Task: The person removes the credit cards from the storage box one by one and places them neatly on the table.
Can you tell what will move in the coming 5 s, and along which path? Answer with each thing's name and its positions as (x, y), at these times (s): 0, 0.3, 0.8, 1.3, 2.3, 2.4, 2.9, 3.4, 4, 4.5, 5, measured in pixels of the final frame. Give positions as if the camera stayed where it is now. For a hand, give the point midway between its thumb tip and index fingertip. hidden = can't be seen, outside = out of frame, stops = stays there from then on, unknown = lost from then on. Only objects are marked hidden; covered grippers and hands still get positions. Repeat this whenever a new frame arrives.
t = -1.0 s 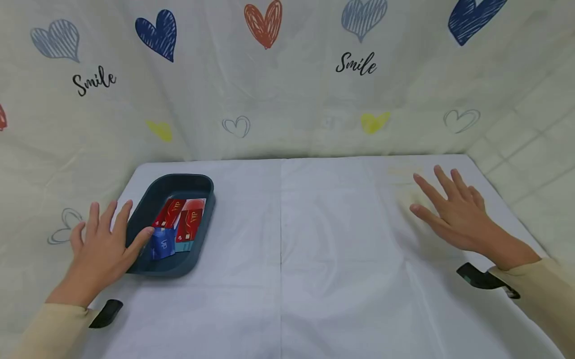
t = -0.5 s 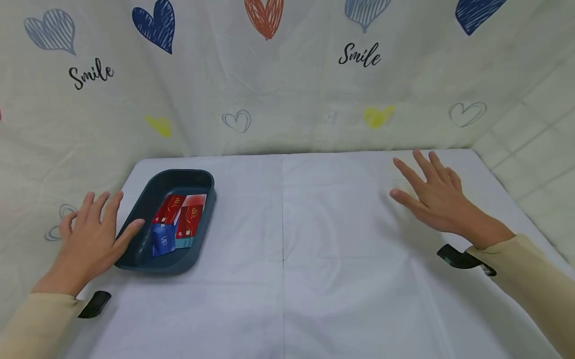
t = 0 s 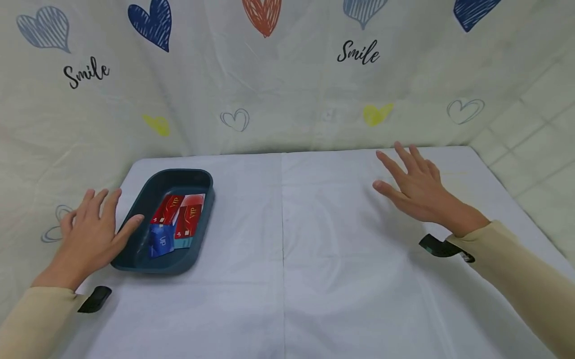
dark teal plastic storage box: (164, 221) (164, 221) (164, 221) (164, 221) (165, 221) (166, 221) (177, 221) (180, 221) (186, 221) (194, 224) (205, 225)
left hand: (134, 203) (132, 206) (135, 206) (138, 209) (138, 216) (140, 215) (149, 216) (151, 218) (158, 219) (165, 221) (176, 223)
right hand: (385, 168) (369, 168) (350, 167) (319, 170) (261, 181) (253, 184) (224, 204) (221, 209) (230, 212) (239, 215) (249, 217)

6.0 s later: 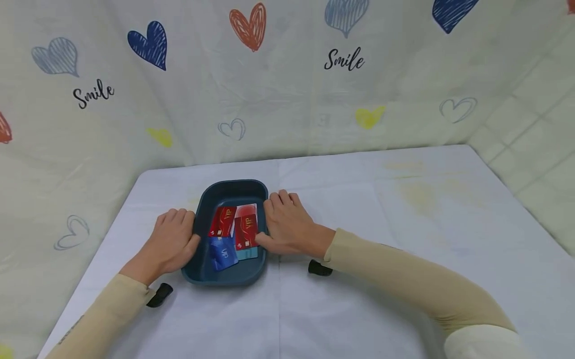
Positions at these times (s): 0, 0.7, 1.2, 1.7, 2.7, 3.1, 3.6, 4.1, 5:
dark teal plastic storage box: (227, 233) (236, 235) (241, 237) (243, 237) (262, 241) (272, 241) (278, 243) stops
left hand: (200, 230) (208, 233) (214, 235) (214, 236) (233, 240) (242, 241) (248, 242) (249, 242) (246, 231)
right hand: (270, 223) (278, 225) (285, 226) (285, 227) (306, 231) (316, 231) (322, 233) (322, 233) (314, 220)

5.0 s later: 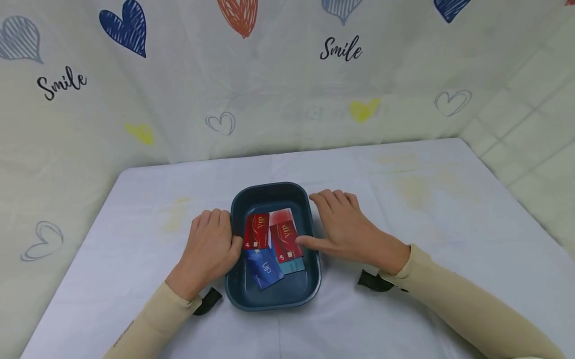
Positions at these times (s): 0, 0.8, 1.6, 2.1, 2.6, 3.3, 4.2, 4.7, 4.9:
right hand: (313, 220) (273, 203) (253, 207) (260, 211) (263, 215) (265, 224) (265, 223) (266, 229) (266, 229)

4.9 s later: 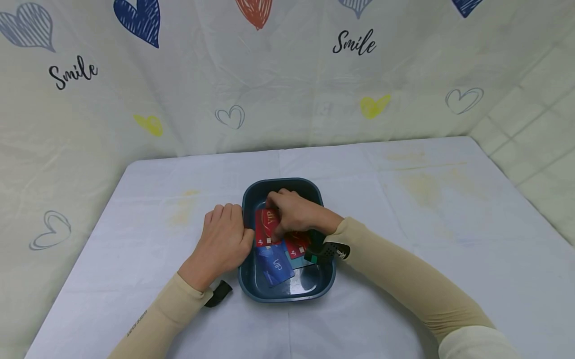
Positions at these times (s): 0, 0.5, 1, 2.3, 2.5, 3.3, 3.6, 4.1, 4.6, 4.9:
red VIP card: (267, 227) (264, 224) (265, 215) (263, 207) (265, 206) (292, 197) (304, 191) (321, 186) (339, 180) (344, 177)
right hand: (276, 223) (274, 217) (274, 207) (276, 195) (279, 195) (306, 183) (318, 178) (336, 173) (354, 169) (359, 166)

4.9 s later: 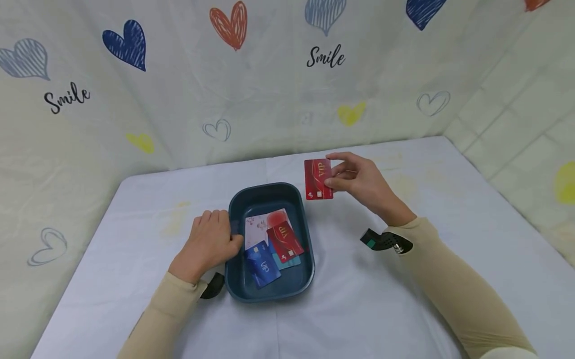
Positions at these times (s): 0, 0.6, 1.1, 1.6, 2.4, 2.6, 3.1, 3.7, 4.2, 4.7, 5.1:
red VIP card: (319, 179) (322, 185) (324, 189) (325, 195) (326, 200) stops
right hand: (334, 169) (336, 174) (339, 178) (339, 186) (339, 191) (338, 192) (339, 194) (340, 195) (338, 189) (324, 181) (304, 184)

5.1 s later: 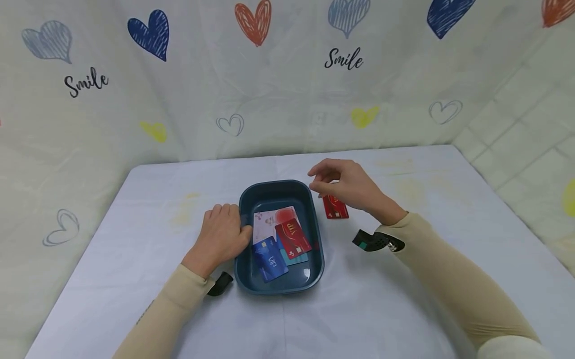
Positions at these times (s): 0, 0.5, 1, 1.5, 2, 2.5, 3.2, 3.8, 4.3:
right hand: (318, 182) (294, 204) (279, 230) (278, 237) (273, 243) (272, 248) (275, 248) (273, 243) (271, 243)

